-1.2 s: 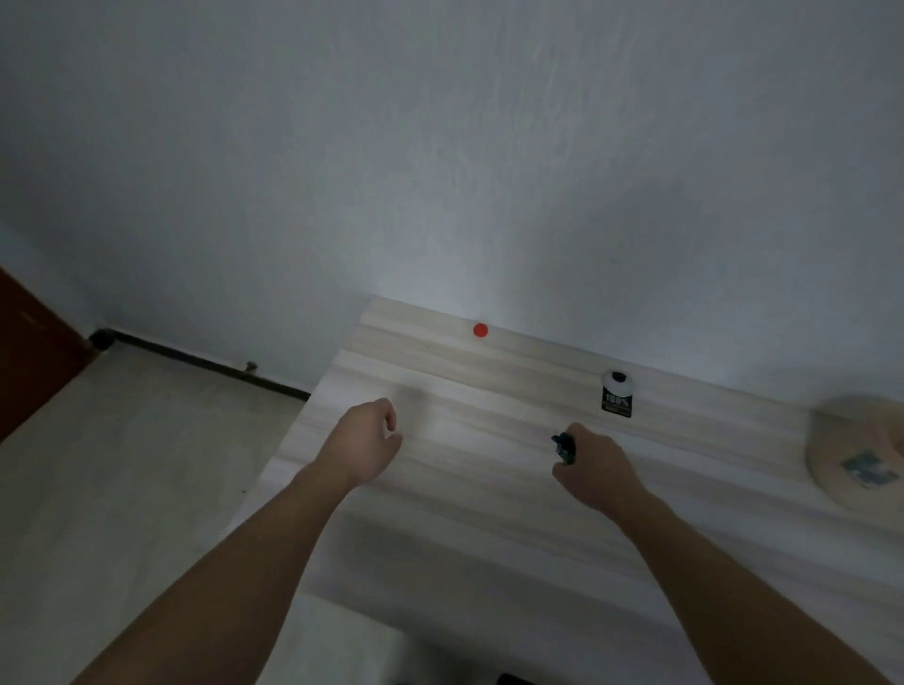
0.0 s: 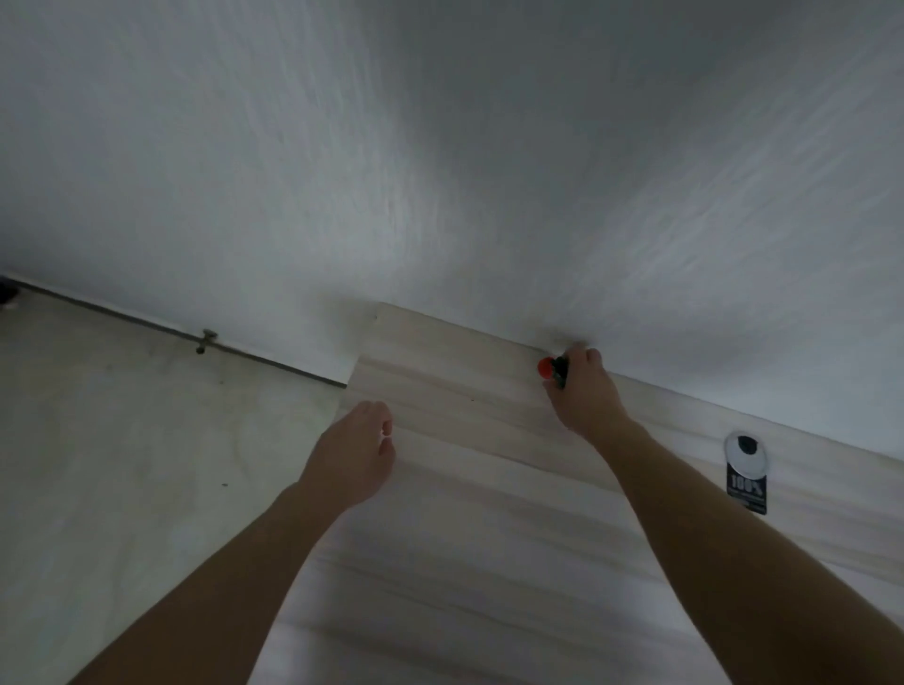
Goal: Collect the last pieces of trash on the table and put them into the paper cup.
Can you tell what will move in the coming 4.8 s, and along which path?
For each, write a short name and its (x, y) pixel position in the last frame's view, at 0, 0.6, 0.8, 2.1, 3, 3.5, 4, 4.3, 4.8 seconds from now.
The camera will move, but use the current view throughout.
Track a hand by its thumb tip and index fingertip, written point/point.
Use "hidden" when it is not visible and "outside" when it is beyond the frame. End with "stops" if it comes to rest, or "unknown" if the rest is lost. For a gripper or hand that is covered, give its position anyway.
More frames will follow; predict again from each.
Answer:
crumpled dark green wrapper: (561, 371) (539, 376) (543, 383) outside outside outside outside outside outside
small pale trash scraps: (384, 432) (397, 429) (408, 416) (501, 595) outside outside outside outside outside
left hand: (386, 441)/(387, 432) (401, 431)/(402, 424) (411, 423)/(412, 416) outside outside outside outside outside outside
right hand: (550, 378)/(568, 366) (538, 383)/(547, 373) (541, 389)/(550, 382) outside outside outside outside outside outside

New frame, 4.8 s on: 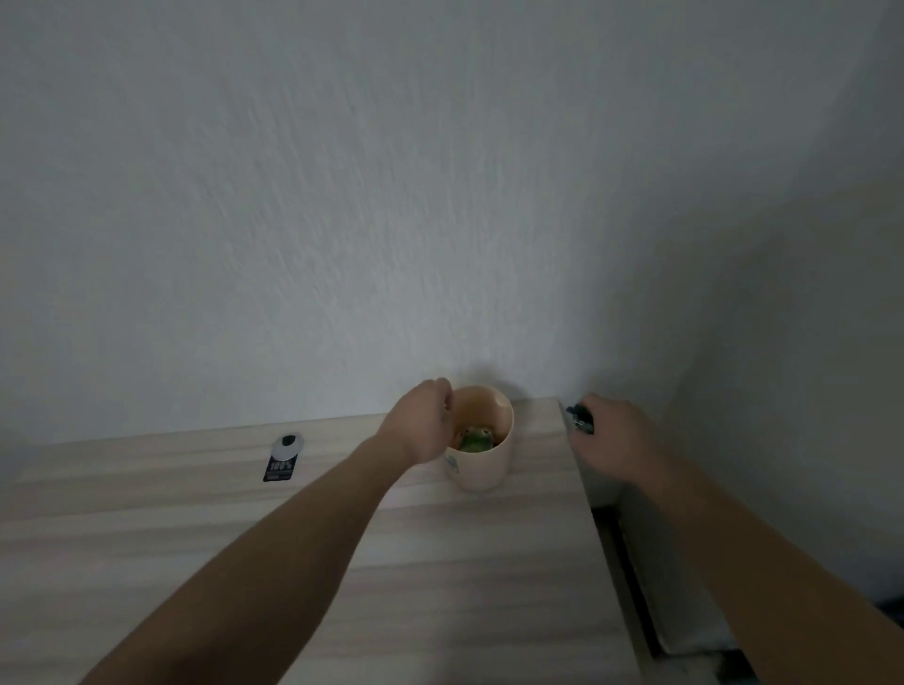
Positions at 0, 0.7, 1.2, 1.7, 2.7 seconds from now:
crumpled dark green wrapper: (581, 418) (603, 418) (596, 418) (585, 414) (455, 393)
small pale trash scraps: (448, 403) (478, 400) (468, 418) (457, 436) (457, 436)
left hand: (441, 410)/(449, 408) (485, 395)/(483, 382) (492, 399)/(476, 360) (458, 390)/(443, 358) (314, 402)/(307, 376)
right hand: (568, 426)/(583, 426) (594, 423)/(604, 423) (590, 424)/(599, 423) (577, 421)/(586, 419) (449, 399)/(457, 389)

